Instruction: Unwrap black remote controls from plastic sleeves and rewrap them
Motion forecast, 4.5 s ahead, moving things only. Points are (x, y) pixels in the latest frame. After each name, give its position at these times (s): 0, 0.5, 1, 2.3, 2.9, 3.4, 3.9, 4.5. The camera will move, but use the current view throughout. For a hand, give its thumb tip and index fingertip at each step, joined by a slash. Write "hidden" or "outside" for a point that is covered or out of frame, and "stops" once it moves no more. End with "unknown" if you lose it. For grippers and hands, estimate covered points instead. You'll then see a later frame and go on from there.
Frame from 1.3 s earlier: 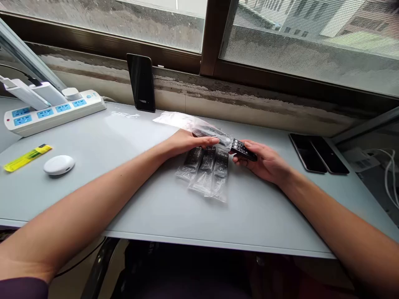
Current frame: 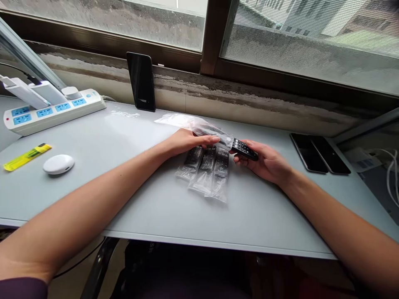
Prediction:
black remote control: (230, 143) (230, 142) (228, 151) (227, 152) (226, 153) (226, 153) (230, 147) (233, 144)
left hand: (220, 140)/(207, 147) (222, 139)/(209, 146) (222, 141)/(217, 140) (218, 126)/(215, 119) (213, 123)/(210, 117) (212, 124)/(210, 118) (214, 120)/(207, 127) (213, 121)/(211, 127)
right hand: (243, 144)/(234, 146) (243, 145)/(234, 145) (237, 150)/(229, 149) (238, 152)/(228, 150) (236, 154)/(227, 153) (235, 154)/(227, 153) (240, 153)/(231, 143) (241, 151)/(232, 144)

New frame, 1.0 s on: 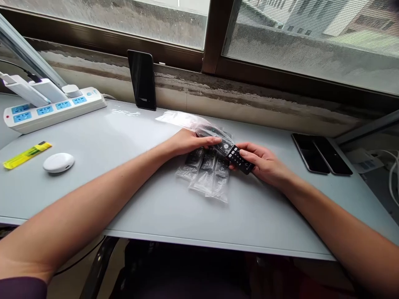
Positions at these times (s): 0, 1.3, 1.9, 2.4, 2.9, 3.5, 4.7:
black remote control: (229, 151) (228, 152) (227, 152) (227, 153) (231, 147) (234, 144) (244, 143)
clear plastic sleeve: (196, 129) (194, 124) (192, 123) (193, 122) (194, 121) (197, 121) (230, 100)
left hand: (223, 141)/(218, 139) (219, 126)/(216, 118) (215, 122)/(211, 116) (213, 123)/(211, 118) (215, 119)/(208, 126) (214, 120)/(212, 127) (213, 120)/(214, 125)
right hand: (238, 150)/(230, 149) (239, 152)/(230, 150) (237, 154)/(228, 152) (236, 153)/(228, 153) (241, 153)/(233, 143) (242, 151)/(233, 144) (246, 143)/(239, 144)

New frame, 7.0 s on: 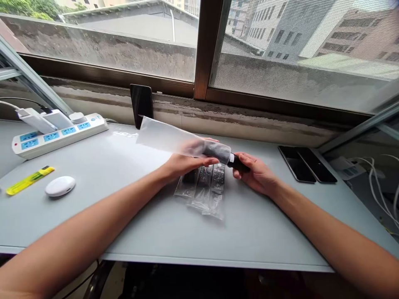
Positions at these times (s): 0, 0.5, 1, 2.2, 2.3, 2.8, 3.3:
black remote control: (219, 155) (210, 147) (199, 153) (194, 148) (191, 145) (188, 145) (186, 144)
clear plastic sleeve: (183, 143) (180, 139) (178, 153) (196, 148) (194, 145) (191, 146) (190, 144)
left hand: (219, 162)/(219, 143) (217, 157)/(214, 144) (219, 163)/(216, 146) (219, 163)/(216, 152) (218, 157)/(213, 147) (217, 161)/(215, 151) (219, 159)/(214, 153)
right hand: (240, 154)/(232, 158) (237, 155)/(234, 153) (231, 162)/(224, 154) (231, 167)/(234, 169) (235, 159)/(237, 162) (231, 173)/(226, 176) (235, 165)/(227, 166)

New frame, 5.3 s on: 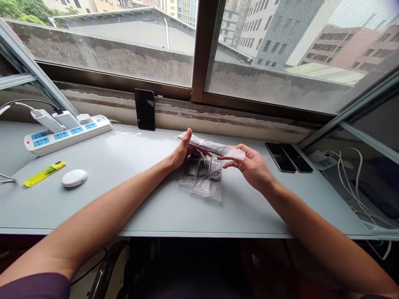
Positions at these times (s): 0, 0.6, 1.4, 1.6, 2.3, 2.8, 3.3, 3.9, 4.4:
black remote control: (211, 147) (244, 160) (233, 173) (233, 170) (225, 163) (216, 157) (217, 156) stops
clear plastic sleeve: (212, 147) (247, 161) (234, 178) (234, 174) (226, 167) (217, 160) (219, 158) stops
left hand: (190, 127)/(208, 155) (196, 128)/(209, 155) (210, 143)/(210, 157) (212, 150)/(211, 154) (212, 165)/(217, 157) (200, 151)/(207, 149) stops
right hand: (231, 153)/(228, 155) (272, 174)/(263, 173) (234, 194)/(229, 176) (228, 186)/(225, 170) (222, 183)/(220, 168) (215, 172)/(209, 157) (220, 162)/(216, 164) (225, 152)/(222, 149) (222, 161)/(211, 158)

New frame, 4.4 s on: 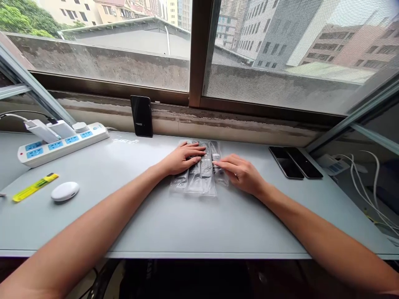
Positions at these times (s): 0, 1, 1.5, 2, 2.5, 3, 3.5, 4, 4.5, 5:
right hand: (222, 169)/(211, 166) (226, 168)/(215, 163) (228, 157)/(225, 159) (220, 166)/(215, 158) (214, 185)/(205, 164) (214, 180)/(206, 165) stops

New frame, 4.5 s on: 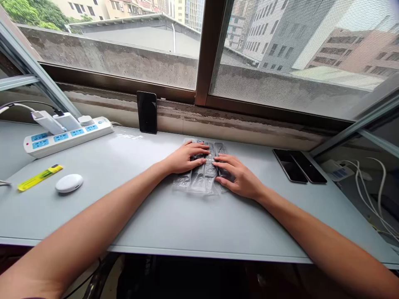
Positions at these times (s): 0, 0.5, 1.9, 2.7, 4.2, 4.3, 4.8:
right hand: (216, 180)/(209, 164) (217, 180)/(209, 164) (217, 180)/(209, 165) (218, 179)/(210, 165) (221, 169)/(216, 160) stops

